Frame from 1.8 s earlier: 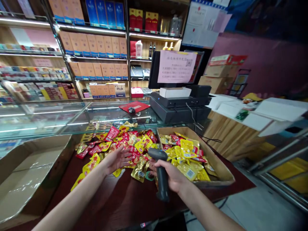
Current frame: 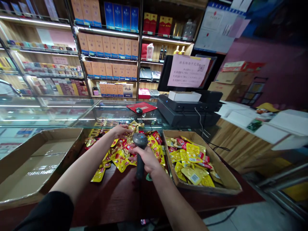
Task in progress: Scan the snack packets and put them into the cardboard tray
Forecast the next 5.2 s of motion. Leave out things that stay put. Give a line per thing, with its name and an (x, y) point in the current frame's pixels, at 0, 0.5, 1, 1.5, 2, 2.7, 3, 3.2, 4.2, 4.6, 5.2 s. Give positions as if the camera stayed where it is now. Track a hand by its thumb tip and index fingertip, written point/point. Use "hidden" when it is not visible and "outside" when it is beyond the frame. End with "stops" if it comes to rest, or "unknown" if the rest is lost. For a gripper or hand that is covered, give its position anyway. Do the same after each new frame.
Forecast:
handheld barcode scanner: (140, 154) (138, 160) (139, 157) (158, 149) (202, 142) (154, 145) (142, 149) (143, 151) (138, 156) (144, 153) (143, 155)
gold foil snack packet: (132, 130) (132, 134) (131, 136) (143, 144) (183, 140) (177, 143) stops
red snack packet: (137, 148) (137, 148) (137, 148) (137, 148) (137, 148) (137, 148) (137, 148) (137, 148) (128, 147) (133, 146) (137, 129)
left hand: (134, 132)/(130, 129) (134, 133)/(129, 131) (134, 134)/(130, 132) (144, 136)/(143, 138) (181, 128)/(183, 134) (137, 129)/(139, 133) (124, 137)/(127, 140) (122, 141)/(125, 143) (127, 144)/(129, 147) (133, 145)/(132, 147) (137, 130)/(135, 129)
right hand: (132, 148)/(134, 145) (130, 155)/(132, 158) (132, 153)/(134, 152) (153, 140)/(151, 138) (195, 136)/(194, 134) (150, 138)/(149, 137) (138, 145)/(138, 144) (139, 146)/(139, 145) (134, 154)/(133, 150) (141, 149)/(141, 147) (135, 151)/(136, 151)

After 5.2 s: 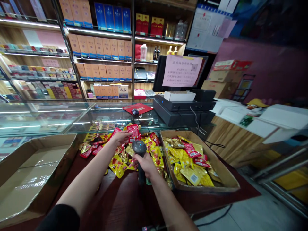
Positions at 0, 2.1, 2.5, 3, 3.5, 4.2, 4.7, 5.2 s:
handheld barcode scanner: (141, 159) (175, 147) (218, 154) (167, 159) (130, 164) (131, 165) (145, 159) (151, 157)
red snack packet: (133, 132) (156, 139) (193, 148) (190, 152) stops
yellow snack packet: (118, 166) (118, 166) (118, 166) (118, 166) (118, 166) (117, 161) (134, 153) (138, 136)
left hand: (134, 133)/(131, 132) (152, 130)/(154, 136) (185, 132)/(189, 141) (133, 137)/(139, 141) (106, 161)/(110, 159) (119, 158)/(121, 158) (134, 152)/(132, 151) (139, 135)/(135, 135)
right hand: (132, 155)/(134, 156) (171, 140)/(169, 139) (211, 146)/(209, 142) (163, 152)/(159, 147) (124, 161)/(123, 158) (125, 161)/(123, 159) (140, 153)/(138, 149) (145, 150)/(144, 148)

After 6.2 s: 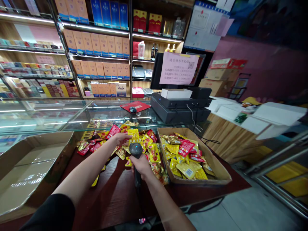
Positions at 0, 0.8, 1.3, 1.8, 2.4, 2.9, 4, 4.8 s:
handheld barcode scanner: (137, 162) (144, 153) (172, 143) (198, 147) (151, 155) (152, 163) (148, 160) (141, 162)
yellow snack packet: (133, 136) (133, 140) (159, 137) (181, 147) (173, 148) stops
red snack packet: (138, 159) (138, 159) (138, 159) (138, 159) (138, 159) (138, 159) (131, 152) (130, 140)
left hand: (134, 137)/(129, 135) (133, 140)/(130, 139) (151, 129)/(155, 133) (171, 131)/(173, 135) (129, 142)/(132, 142) (130, 158)/(131, 153) (130, 152)/(129, 154) (131, 141)/(127, 142)
right hand: (130, 158)/(130, 158) (137, 150)/(138, 147) (168, 136)/(167, 135) (192, 139)/(190, 136) (147, 148)/(147, 146) (147, 157)/(147, 154) (145, 155)/(144, 150) unknown

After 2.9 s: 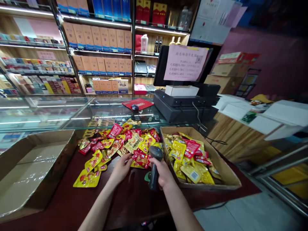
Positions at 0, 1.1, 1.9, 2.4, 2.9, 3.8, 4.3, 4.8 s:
handheld barcode scanner: (155, 166) (151, 163) (143, 164) (139, 165) (138, 165) (152, 154) (193, 150) (176, 159)
red snack packet: (140, 158) (133, 152) (132, 139) (135, 137) (134, 137) (138, 145) (175, 139) (177, 166)
left hand: (132, 159)/(133, 154) (131, 153)/(131, 154) (134, 141)/(129, 141) (136, 137)/(130, 138) (135, 137)/(131, 138) (136, 143)/(135, 144) (168, 130)/(171, 136) (178, 131)/(180, 136)

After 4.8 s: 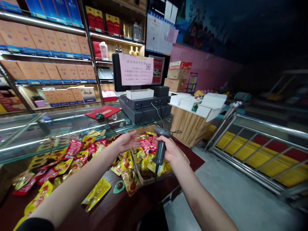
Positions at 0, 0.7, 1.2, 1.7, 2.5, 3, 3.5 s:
handheld barcode scanner: (136, 159) (115, 180) (108, 182) (104, 171) (93, 181) stops
yellow snack packet: (97, 194) (97, 194) (97, 186) (91, 162) (92, 148) stops
left hand: (137, 131)/(140, 136) (95, 176)/(97, 171) (96, 190)/(95, 181) (91, 162)/(91, 165) (93, 149)/(90, 149) stops

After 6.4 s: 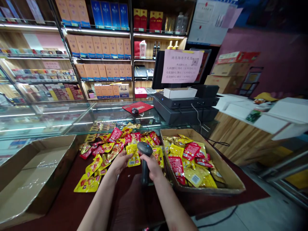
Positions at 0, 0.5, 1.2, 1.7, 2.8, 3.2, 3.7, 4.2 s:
handheld barcode scanner: (145, 162) (138, 169) (131, 172) (132, 172) (205, 159) (201, 158) (146, 155) (142, 156)
yellow snack packet: (133, 155) (128, 147) (128, 144) (128, 143) (183, 147) (178, 151) stops
left hand: (134, 154)/(133, 152) (130, 149)/(126, 151) (131, 146)/(126, 146) (130, 146)/(125, 146) (178, 137)/(181, 141) (169, 138)/(170, 142) (125, 142)/(127, 144) (129, 149)/(130, 146)
right hand: (141, 157)/(139, 152) (131, 166)/(132, 163) (124, 168)/(126, 170) (126, 167)/(127, 169) (198, 150)/(196, 147) (195, 149)/(193, 145) (142, 148)/(141, 147) (138, 150)/(138, 149)

